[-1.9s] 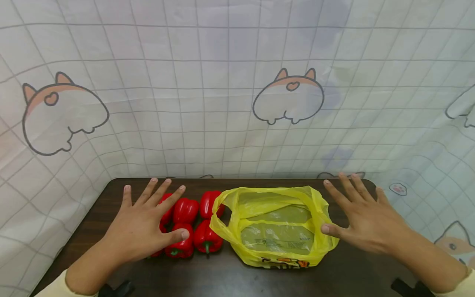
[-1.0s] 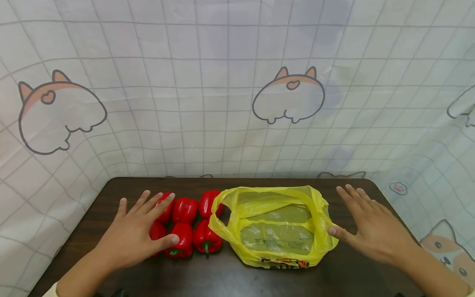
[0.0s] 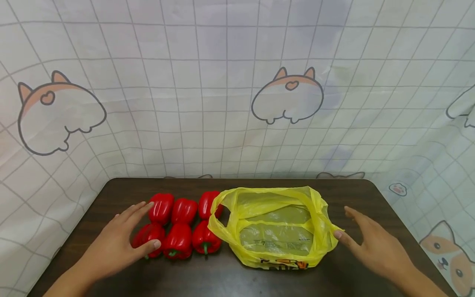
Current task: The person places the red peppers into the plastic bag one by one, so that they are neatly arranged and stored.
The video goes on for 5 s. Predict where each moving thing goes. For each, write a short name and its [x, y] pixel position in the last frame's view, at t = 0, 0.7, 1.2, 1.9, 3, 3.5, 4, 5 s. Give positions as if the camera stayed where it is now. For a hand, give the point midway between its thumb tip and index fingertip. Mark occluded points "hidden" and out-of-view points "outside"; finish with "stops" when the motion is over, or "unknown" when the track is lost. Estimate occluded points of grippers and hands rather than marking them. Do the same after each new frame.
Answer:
red bell pepper: [149, 239] [149, 239] [149, 239] [149, 239] [149, 242] [146, 242] [146, 238] [158, 231]
left hand: [160, 220] [154, 229] [153, 231] [152, 232] [152, 232] [148, 233] [147, 229] [160, 222]
right hand: [335, 217] [334, 225] [332, 228] stops

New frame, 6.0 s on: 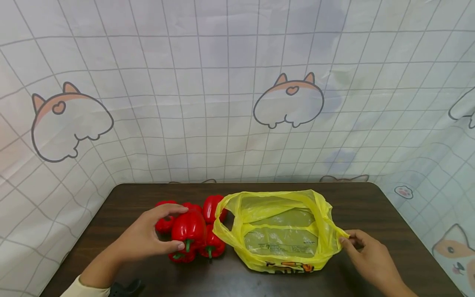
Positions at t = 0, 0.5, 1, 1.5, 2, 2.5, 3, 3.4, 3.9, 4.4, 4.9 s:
red bell pepper: [189, 231] [195, 232] [203, 231] [211, 232] [218, 231] [227, 231] [236, 230] [241, 230] [245, 227] [253, 229] [257, 230]
left hand: [187, 224] [195, 226] [202, 225] [209, 225] [218, 225] [226, 225] [233, 225] [238, 224] [243, 222] [250, 223] [254, 224]

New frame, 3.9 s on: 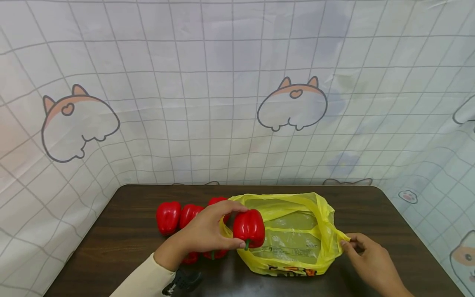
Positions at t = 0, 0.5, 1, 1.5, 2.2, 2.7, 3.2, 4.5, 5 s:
red bell pepper: [249, 229] [256, 231] [260, 232] [261, 235] [264, 240] [264, 242] [262, 243] [255, 241] [255, 241]
left hand: [246, 224] [253, 225] [257, 226] [260, 229] [263, 234] [263, 237] [261, 239] [249, 231] [234, 227]

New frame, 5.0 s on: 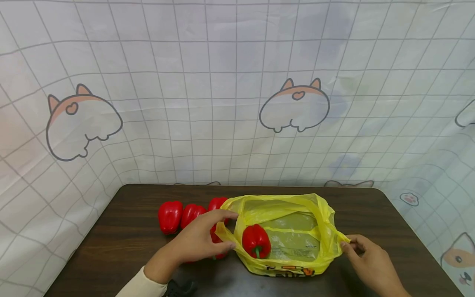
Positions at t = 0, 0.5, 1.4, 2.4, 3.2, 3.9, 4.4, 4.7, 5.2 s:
left hand: [236, 228] [217, 222] [195, 215] [177, 211] [170, 213] [171, 214] [170, 214] [169, 211] [169, 205]

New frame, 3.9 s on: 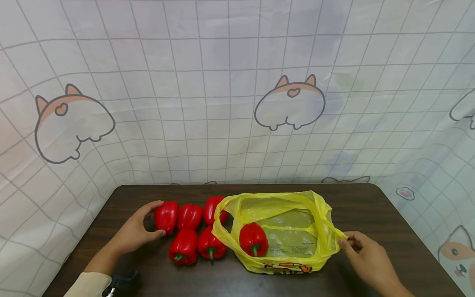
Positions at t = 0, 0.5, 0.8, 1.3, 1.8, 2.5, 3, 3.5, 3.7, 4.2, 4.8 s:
red bell pepper: [166, 217] [166, 217] [164, 214] [165, 209] [173, 205] [190, 203] [205, 203] [220, 205] [226, 205] [236, 206] [246, 206]
left hand: [167, 214] [166, 215] [165, 211] [165, 206] [172, 202] [188, 201] [203, 202] [218, 203] [223, 203] [233, 204] [242, 204]

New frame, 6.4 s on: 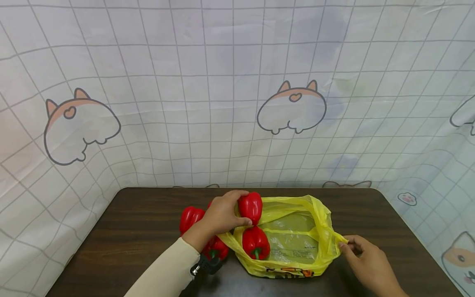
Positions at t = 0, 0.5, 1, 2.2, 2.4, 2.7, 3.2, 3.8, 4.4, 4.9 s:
left hand: [249, 206] [248, 206] [245, 205] [211, 217] [207, 220] [202, 225] [191, 231] [186, 237] [185, 239] [185, 242]

